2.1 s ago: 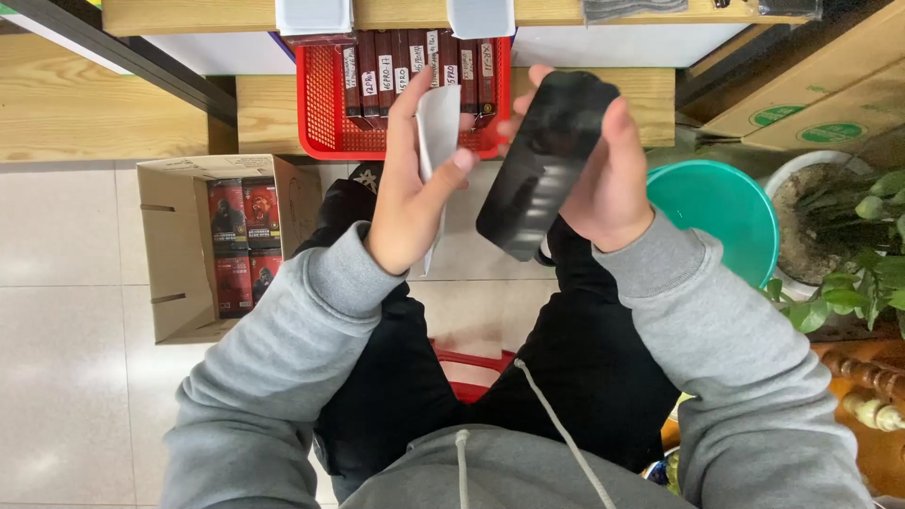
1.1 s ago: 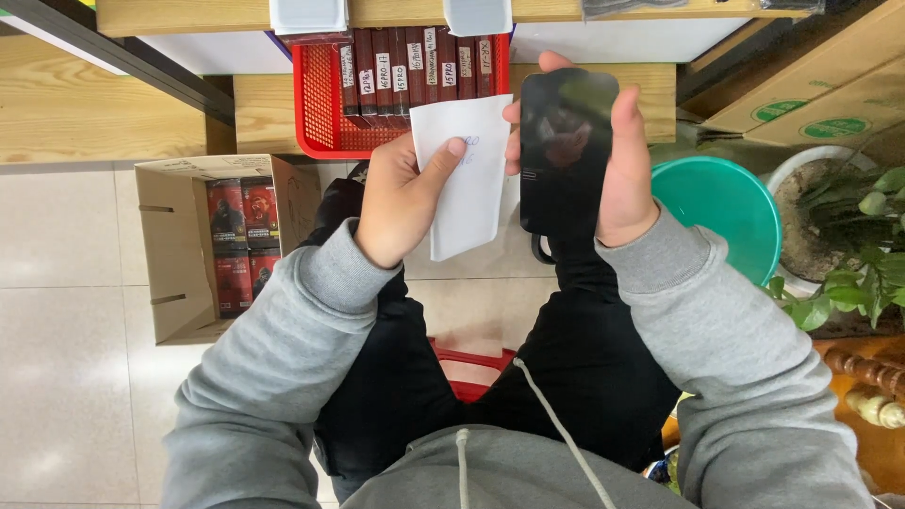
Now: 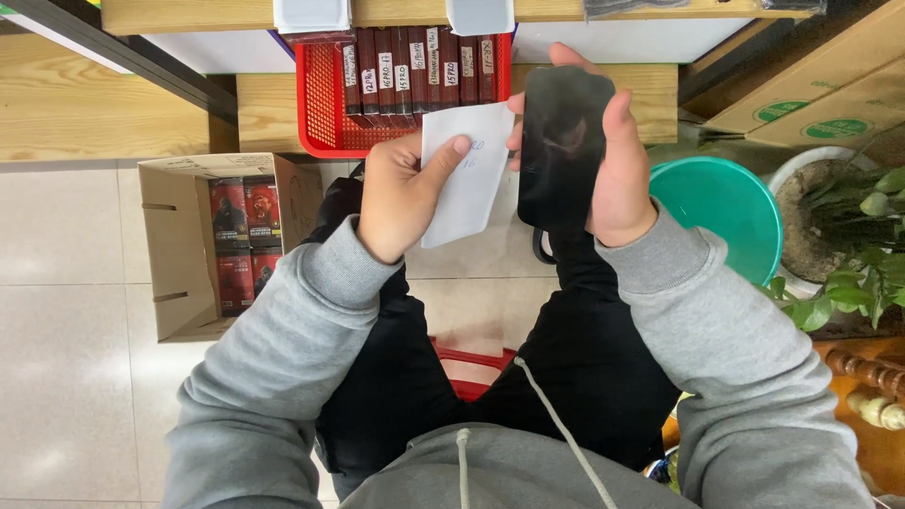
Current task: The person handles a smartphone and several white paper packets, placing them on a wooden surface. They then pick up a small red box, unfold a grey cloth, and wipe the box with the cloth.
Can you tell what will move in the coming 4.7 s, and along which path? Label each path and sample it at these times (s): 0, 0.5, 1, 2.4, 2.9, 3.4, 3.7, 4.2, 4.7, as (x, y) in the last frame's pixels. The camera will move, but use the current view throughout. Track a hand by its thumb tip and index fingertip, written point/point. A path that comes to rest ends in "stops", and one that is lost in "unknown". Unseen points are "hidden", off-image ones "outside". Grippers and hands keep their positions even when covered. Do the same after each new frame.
white paper sleeve with handwriting: (464, 173) (464, 140) (475, 152) (478, 205) (435, 160) (477, 200) (485, 211) (485, 211) (421, 151)
black screen protector: (563, 147) (612, 106) (586, 100) hidden hidden hidden hidden hidden hidden
left hand: (461, 142)/(456, 173) (470, 146)/(455, 156) (477, 152)/(478, 138) (501, 156)/(500, 156) (391, 76)/(416, 108) (491, 136)/(485, 155) (502, 158)/(496, 168) (502, 165)/(497, 169) (365, 75)/(387, 96)
right hand: (621, 99)/(551, 50) (720, 82)/(695, 11) (673, 67)/(643, 36) (493, 161)/(494, 143) (432, 236)/(446, 266) (472, 190)/(456, 195) (516, 144)/(515, 179) (524, 124)/(530, 159) (440, 222)/(454, 257)

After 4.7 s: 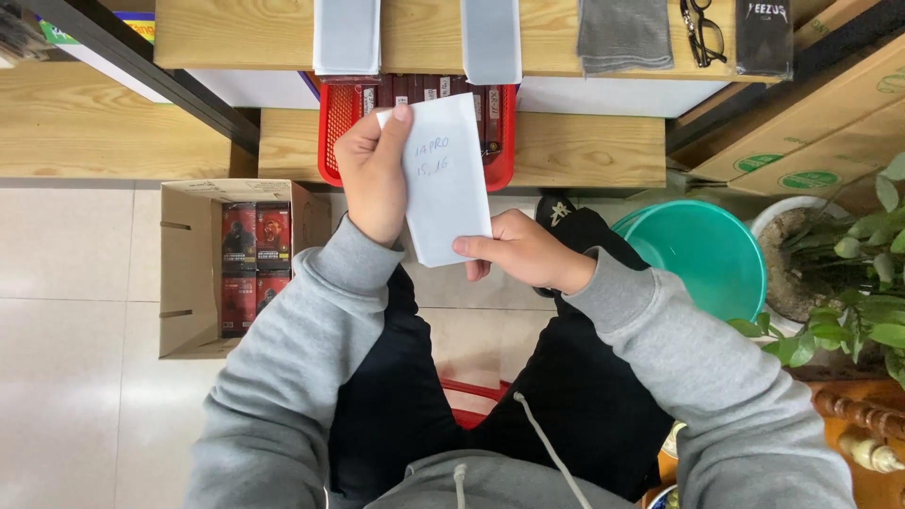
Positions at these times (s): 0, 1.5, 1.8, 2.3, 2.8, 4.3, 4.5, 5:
white paper sleeve with handwriting: (443, 178) outside outside outside (353, 8) stops
plain white paper sleeve: (491, 33) (491, 33) (491, 33) (493, 13) (498, 13) (486, 137) (479, 149) (513, 204)
black screen protector: hidden hidden hidden hidden hidden (488, 70) (475, 67) (536, 142)
left hand: (395, 112)/(412, 131) (336, 34)/(324, 14) (335, 41)/(327, 14) (369, 38)/(338, 4) (449, 58)/(423, 21) (471, 110)/(529, 137) (472, 115)/(519, 139) (528, 194)/(547, 202)
right hand: (455, 243)/(466, 276) (477, 199)/(478, 212) (485, 176)/(486, 186) (505, 68)/(500, 80) (517, 97)/(513, 107) (480, 203)/(480, 201) (478, 207)/(476, 209) (571, 161)/(516, 109)

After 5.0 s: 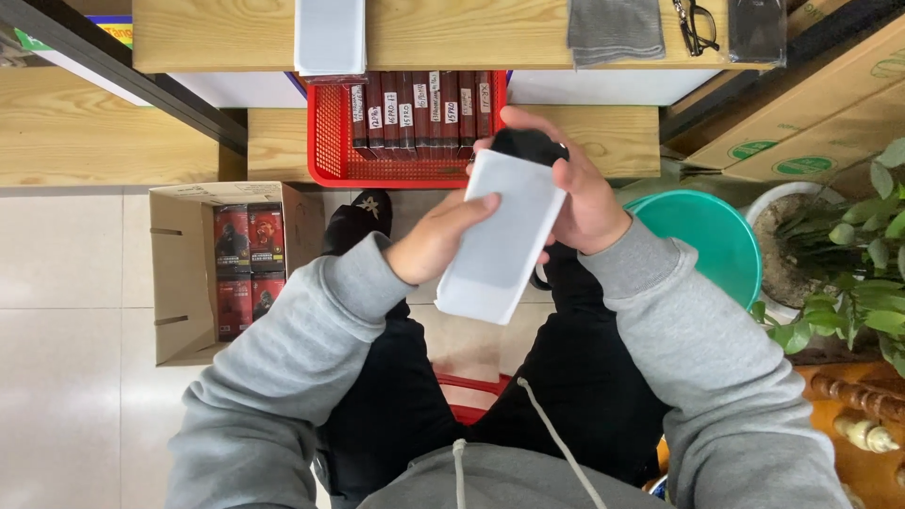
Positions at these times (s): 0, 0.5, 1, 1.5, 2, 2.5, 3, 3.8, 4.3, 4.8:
plain white paper sleeve: (499, 236) (522, 284) (514, 282) (481, 251) (461, 216) (443, 211) (419, 192) (455, 217) (447, 208) (449, 214)
black screen protector: (526, 147) (573, 171) (537, 195) (501, 241) (472, 210) (457, 201) (430, 183) (464, 216) (451, 196) (452, 208)
left hand: (519, 202)/(539, 207) (521, 241)/(549, 266) (494, 196)/(551, 223) (471, 174)/(545, 202) (435, 153)/(505, 153) (414, 142)/(470, 130) (376, 128)/(463, 132) (437, 154)/(485, 159) (410, 137)/(480, 156) (418, 146)/(484, 146)
right hand: (562, 166)/(506, 112) (648, 85)/(577, 86) (606, 95)/(540, 110) (566, 134)/(514, 116) (516, 189)/(494, 119) (483, 243)/(448, 173) (454, 332)/(402, 275) (501, 220)/(464, 151) (464, 327)/(412, 262) (459, 287)/(417, 224)

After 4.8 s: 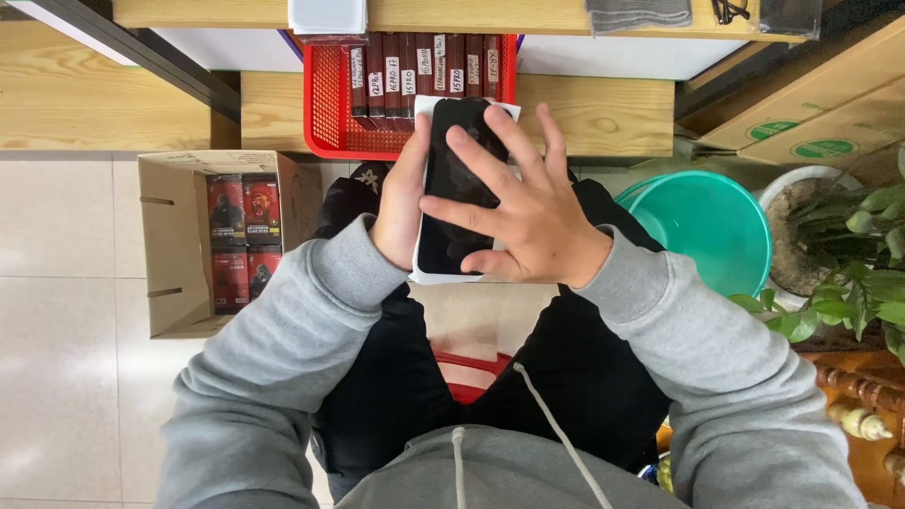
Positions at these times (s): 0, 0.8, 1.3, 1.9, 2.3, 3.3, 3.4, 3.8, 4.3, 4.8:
plain white paper sleeve: (455, 191) (465, 204) (462, 191) (431, 162) (414, 150) (386, 165) (386, 165) (388, 169) (390, 165) (394, 142)
black screen protector: (458, 185) (481, 206) (472, 189) (441, 162) (419, 154) (403, 169) (403, 170) (403, 173) (403, 171) (405, 144)
left hand: (423, 115)/(495, 118) (464, 137)/(517, 172) (435, 121)/(500, 132) (388, 103)/(462, 94) (353, 99)/(455, 101) (331, 101)/(442, 137) (332, 102)/(443, 140) (332, 103)/(438, 146) (333, 101)/(444, 139) (325, 91)/(377, 30)
right hand: (465, 270)/(421, 202) (515, 183)/(489, 95) (520, 176)/(506, 85) (507, 232)/(475, 136) (510, 264)/(465, 175) (506, 346)/(458, 272) (506, 344)/(458, 270) (502, 346)/(458, 276) (500, 341)/(455, 274) (479, 303)/(444, 244)

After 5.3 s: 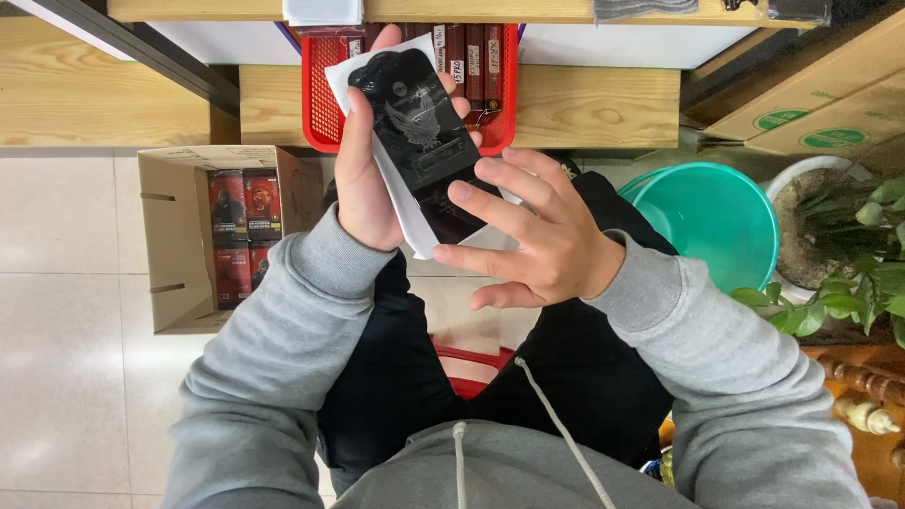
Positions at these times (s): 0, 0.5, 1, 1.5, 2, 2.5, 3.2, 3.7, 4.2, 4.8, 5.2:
plain white paper sleeve: (403, 147) (398, 154) (406, 165) (448, 189) (470, 174) (491, 175) (443, 161) (447, 166) (451, 169) (461, 169) (470, 173)
black screen protector: (423, 144) (400, 149) (425, 159) (476, 188) (498, 189) (507, 212) (557, 167) (545, 173) (545, 171) (543, 172) (548, 153)
left hand: (355, 94)/(392, 35) (320, 86)/(394, 36) (367, 93)/(417, 55) (461, 144)/(486, 102) (525, 214)/(498, 96) (533, 218)/(488, 95) (437, 149)/(449, 55) (440, 148)/(463, 64) (452, 154)/(472, 67) (483, 169)/(482, 79) (460, 134)/(485, 134)
right hand: (479, 310)/(436, 249) (499, 300)/(455, 240) (481, 322)/(436, 267) (501, 262)/(459, 193) (538, 191)/(502, 121) (505, 181)/(498, 113) (633, 109)/(515, 85) (614, 115)/(510, 87) (612, 98)/(511, 76) (587, 142)/(532, 74) (557, 133)/(571, 51)

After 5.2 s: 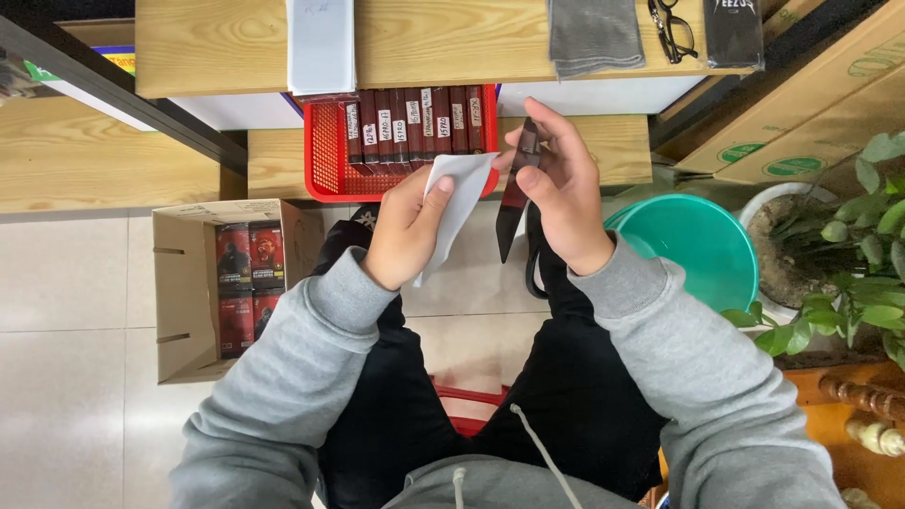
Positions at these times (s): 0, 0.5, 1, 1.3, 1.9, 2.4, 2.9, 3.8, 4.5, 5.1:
plain white paper sleeve: (452, 209) (456, 183) (453, 199) (461, 201) (456, 238) (462, 240) (463, 241) (427, 207) (467, 125) (463, 133)
black screen protector: (518, 188) (573, 157) (545, 154) (525, 163) (460, 184) hidden hidden hidden hidden hidden
left hand: (441, 176)/(464, 176) (459, 188)/(457, 189) (465, 192)/(467, 182) (461, 197)/(469, 188) (471, 204)/(473, 199) (475, 203)/(477, 198) (476, 208)/(478, 196) (347, 136)/(398, 133) (447, 181)/(446, 191) (437, 173)/(442, 176)
right hand: (521, 171)/(530, 104) (653, 133)/(635, 79) (619, 116)/(592, 95) (558, 134)/(571, 114) (466, 213)/(455, 168) (470, 211)/(465, 183) (467, 211)/(465, 197) (444, 266)/(433, 261) (471, 200)/(460, 230) (464, 217)/(456, 239)

